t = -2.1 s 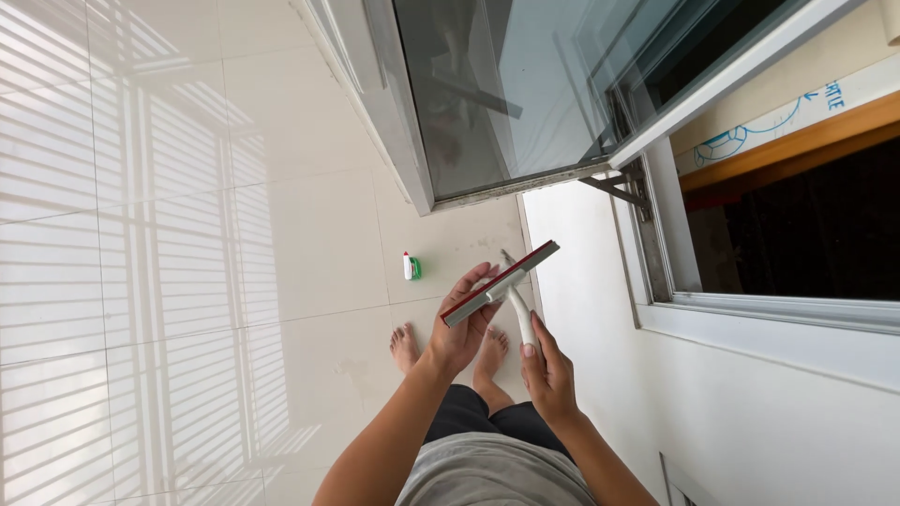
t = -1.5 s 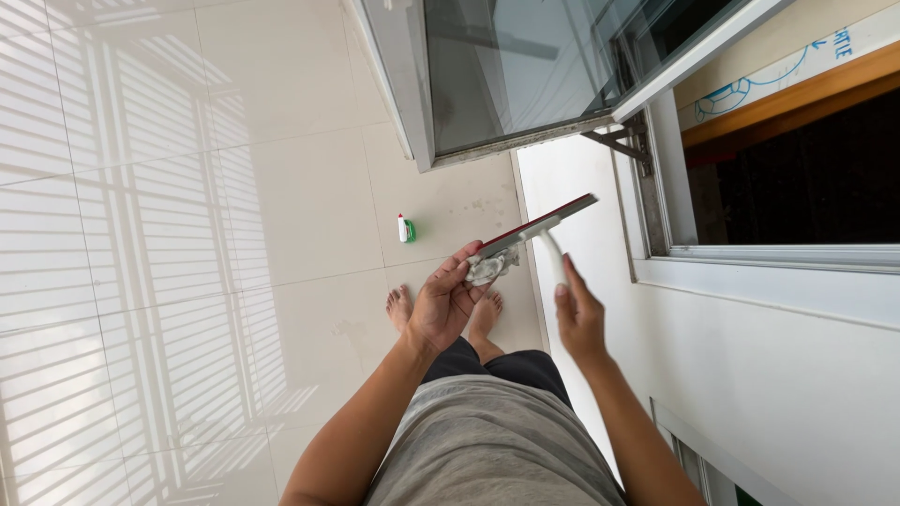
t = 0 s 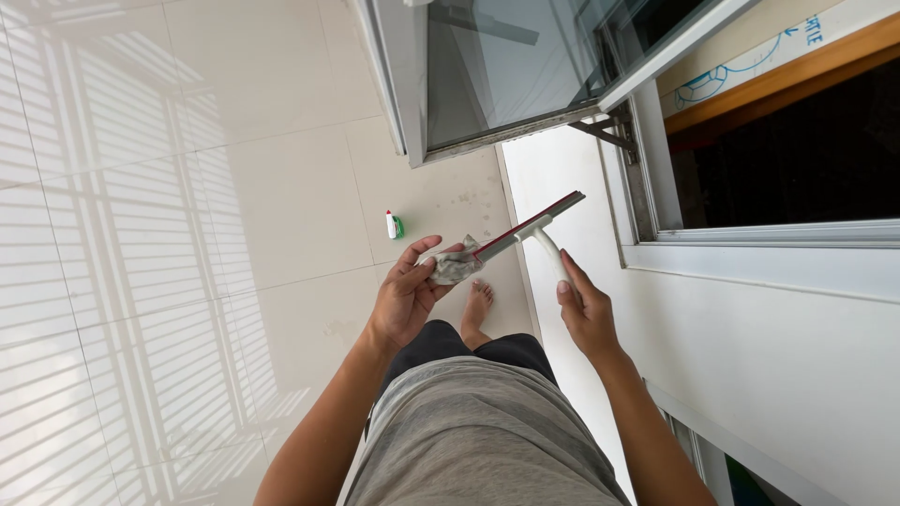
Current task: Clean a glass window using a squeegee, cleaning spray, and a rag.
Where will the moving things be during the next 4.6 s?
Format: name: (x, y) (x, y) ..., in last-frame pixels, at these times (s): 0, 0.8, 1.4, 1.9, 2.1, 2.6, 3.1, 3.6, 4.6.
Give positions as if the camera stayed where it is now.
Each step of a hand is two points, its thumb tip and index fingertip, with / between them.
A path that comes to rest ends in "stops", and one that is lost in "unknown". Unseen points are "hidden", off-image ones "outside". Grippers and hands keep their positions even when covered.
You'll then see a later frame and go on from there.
white squeegee with red blade: (537, 233) (584, 258) (593, 266) (607, 268) (607, 266) (585, 258) (559, 246) (539, 246) (511, 261)
crumpled gray rag: (454, 264) (461, 166) (523, 146) (566, 138) (575, 149) (511, 206) (449, 215) (420, 243) (399, 240)
left hand: (430, 258)/(442, 239) (447, 173)/(448, 155) (512, 149)/(514, 143) (568, 137)/(562, 136) (576, 157)/(568, 154) (514, 215)/(508, 200) (443, 223)/(438, 213) (412, 250)/(408, 241) (380, 245)/(380, 240)
right hand: (557, 288)/(557, 256) (599, 305)/(603, 277) (613, 316)/(613, 287) (632, 322)/(630, 291) (631, 322)/(630, 291) (611, 313)/(608, 280) (584, 297)/(583, 265) (572, 290)/(550, 279) (535, 300)/(503, 299)

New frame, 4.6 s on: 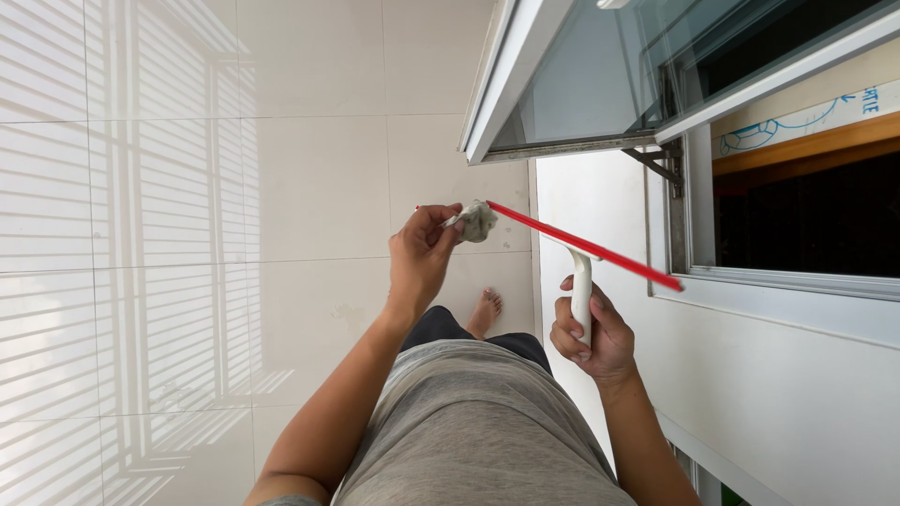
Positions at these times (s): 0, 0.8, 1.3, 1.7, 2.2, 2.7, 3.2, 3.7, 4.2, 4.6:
white squeegee with red blade: (581, 257) (495, 280) (500, 295) (566, 244) (628, 217) (607, 220) (604, 249) (510, 273) (496, 283) (482, 241)
crumpled gray rag: (475, 221) (492, 232) (529, 200) (530, 236) (486, 251) (477, 256) (474, 238) (479, 242) (489, 250) (427, 271)
left hand: (458, 223)/(456, 218) (470, 213)/(475, 217) (506, 182)/(509, 186) (507, 222)/(508, 224) (460, 239)/(466, 243) (445, 243)/(451, 249) (445, 228)/(448, 230) (461, 236)/(460, 239) (459, 242)/(458, 245) (415, 274)/(424, 267)
right hand: (599, 297)/(566, 292) (543, 315)/(539, 293) (552, 331)/(544, 309) (593, 296)/(590, 280) (630, 278)/(635, 260) (621, 280)/(618, 265) (635, 298)/(594, 309) (560, 300)/(539, 311) (540, 300)/(536, 310) (497, 278)/(497, 273)

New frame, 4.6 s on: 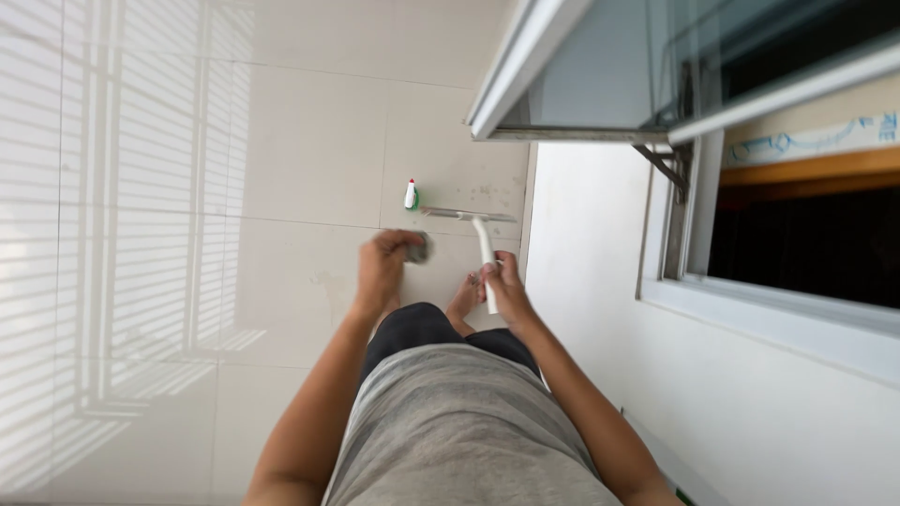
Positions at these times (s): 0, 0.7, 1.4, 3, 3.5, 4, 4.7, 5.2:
white squeegee with red blade: (477, 224) (348, 222) (354, 233) hidden hidden outside outside outside
crumpled gray rag: (416, 247) (372, 239) (380, 250) hidden hidden (794, 121) (777, 127) (756, 148)
left hand: (403, 249)/(414, 243) (362, 235)/(365, 242) (367, 253)/(368, 255) unknown
right hand: (488, 264)/(488, 259) (418, 228)/(428, 223) (415, 199)/(420, 186) unknown

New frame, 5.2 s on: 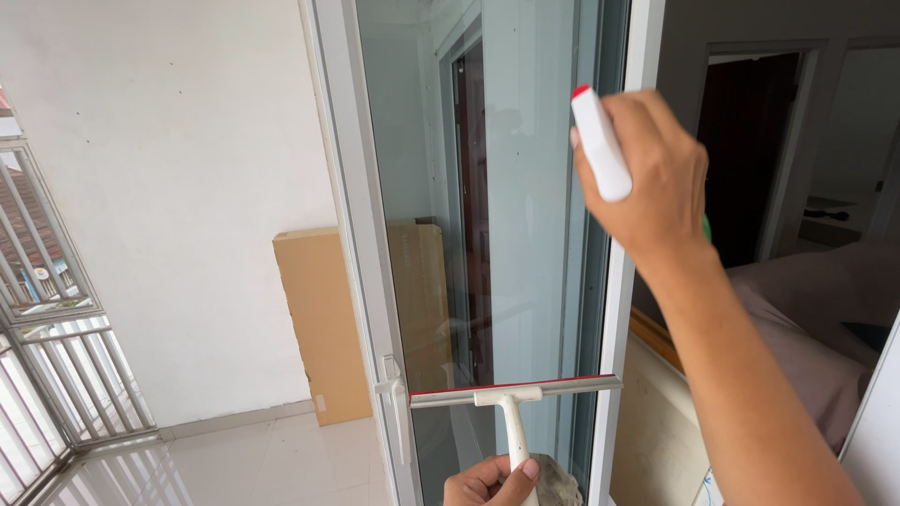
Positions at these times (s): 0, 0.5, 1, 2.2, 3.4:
white squeegee with red blade: (508, 402) (514, 431) (521, 467) outside outside
crumpled gray rag: (554, 482) outside outside outside outside
green spray bottle with white head: (619, 162) (566, 310) (616, 374) outside outside
left hand: (529, 461)/(529, 468) (536, 495)/(537, 503) outside outside outside
right hand: (577, 130)/(599, 123) (527, 286)/(543, 267) (583, 344)/(595, 329) outside/(547, 499) outside

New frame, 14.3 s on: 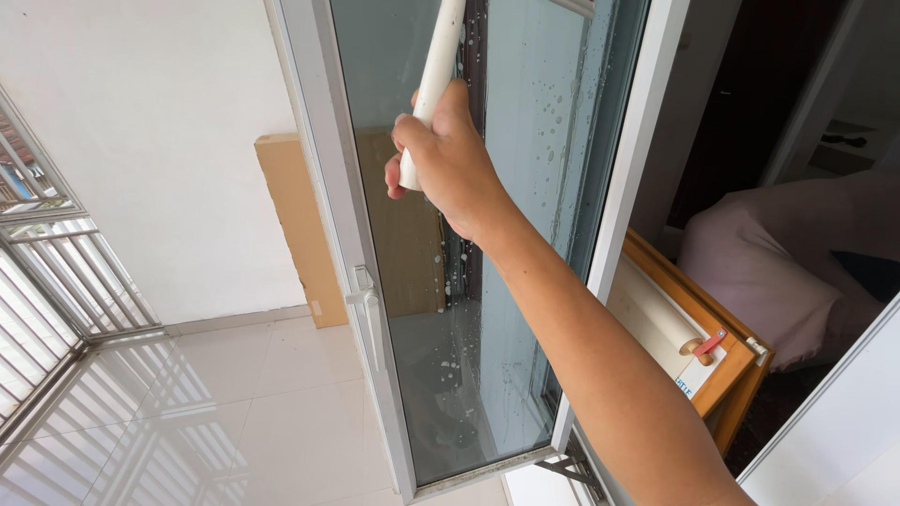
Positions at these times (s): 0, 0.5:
white squeegee with red blade: (450, 17) (463, 31)
right hand: (401, 126)/(415, 102) (417, 169)/(434, 154)

